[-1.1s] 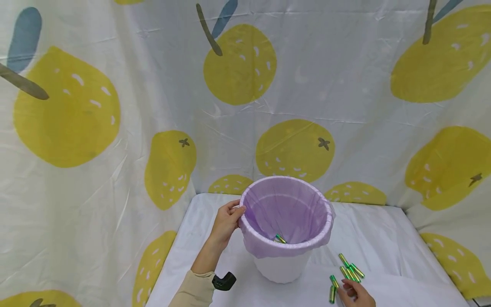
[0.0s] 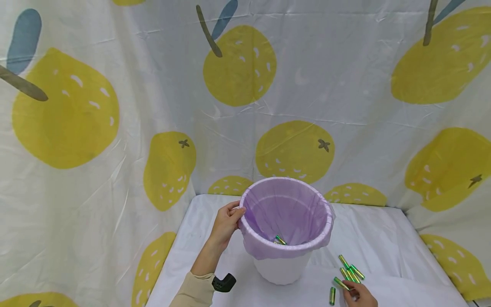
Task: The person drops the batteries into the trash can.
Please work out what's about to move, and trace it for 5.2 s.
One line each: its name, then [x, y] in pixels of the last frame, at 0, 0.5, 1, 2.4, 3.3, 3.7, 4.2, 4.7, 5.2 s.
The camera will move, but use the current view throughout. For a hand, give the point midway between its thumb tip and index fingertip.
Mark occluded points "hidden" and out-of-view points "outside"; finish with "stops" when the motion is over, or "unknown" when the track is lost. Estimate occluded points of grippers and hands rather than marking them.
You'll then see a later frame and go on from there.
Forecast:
green and gold battery: [341, 284] [346, 278] [348, 266] [357, 230] [342, 207] [328, 201] [311, 198] [295, 194] hidden
right hand: [351, 289] [354, 281] [357, 269] [366, 233] [352, 209] [337, 203] [320, 199] [303, 194] [303, 191]

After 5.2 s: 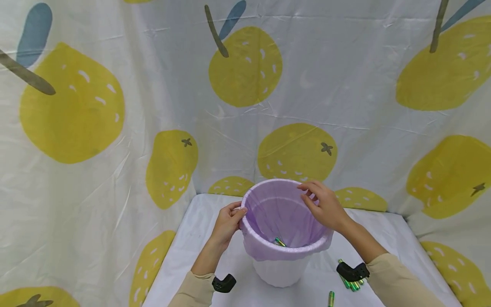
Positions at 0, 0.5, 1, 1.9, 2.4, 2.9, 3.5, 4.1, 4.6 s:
right hand: [306, 194] [309, 197] [318, 199] [334, 205] [345, 212] [351, 219] [355, 230] [360, 249] [346, 274]

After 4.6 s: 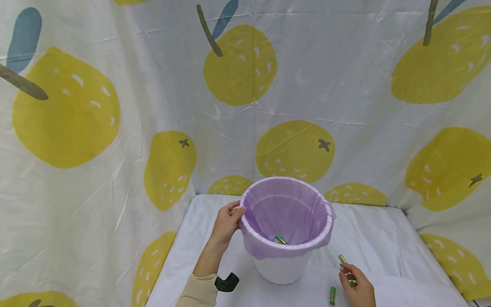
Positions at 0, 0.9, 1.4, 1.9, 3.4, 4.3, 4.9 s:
green and gold battery: [333, 295] [332, 295] [335, 294] [340, 287] [357, 241] [351, 209] [321, 198]
right hand: [347, 270] [335, 292] [339, 293] [342, 285] [358, 239] [353, 210] [322, 199]

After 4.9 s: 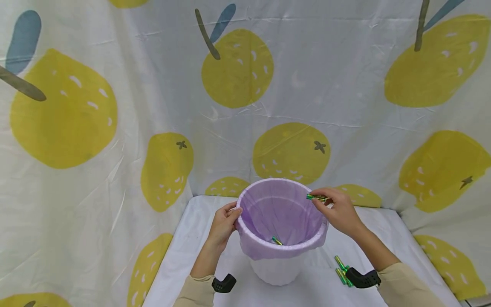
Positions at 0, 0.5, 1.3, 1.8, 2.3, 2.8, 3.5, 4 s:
green and gold battery: [316, 198] [303, 195] hidden hidden hidden hidden hidden hidden
right hand: [317, 199] [304, 198] [304, 195] [309, 199] [317, 201] [327, 204] [341, 208] [349, 218]

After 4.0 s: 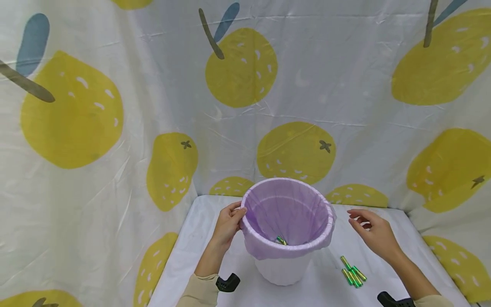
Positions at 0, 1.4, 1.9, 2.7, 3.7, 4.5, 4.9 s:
green and gold battery: [348, 277] [348, 277] [349, 276] [347, 274] [356, 268] [364, 238] [365, 221]
right hand: [355, 218] [354, 270] [355, 275] [353, 276] [361, 268] [369, 239] [371, 224]

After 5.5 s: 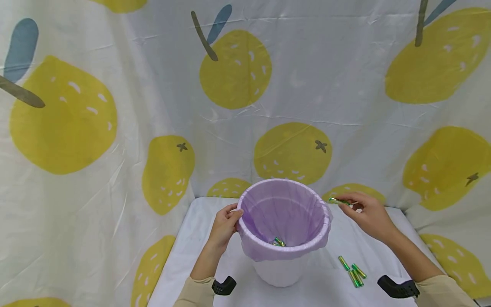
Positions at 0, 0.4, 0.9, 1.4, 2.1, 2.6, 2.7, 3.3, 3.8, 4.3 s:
green and gold battery: [338, 202] [321, 195] [307, 192] hidden hidden hidden hidden hidden hidden hidden
right hand: [344, 205] [325, 196] [310, 193] [300, 187] [310, 192] [322, 196] [325, 196] [344, 205] [356, 214] [360, 227]

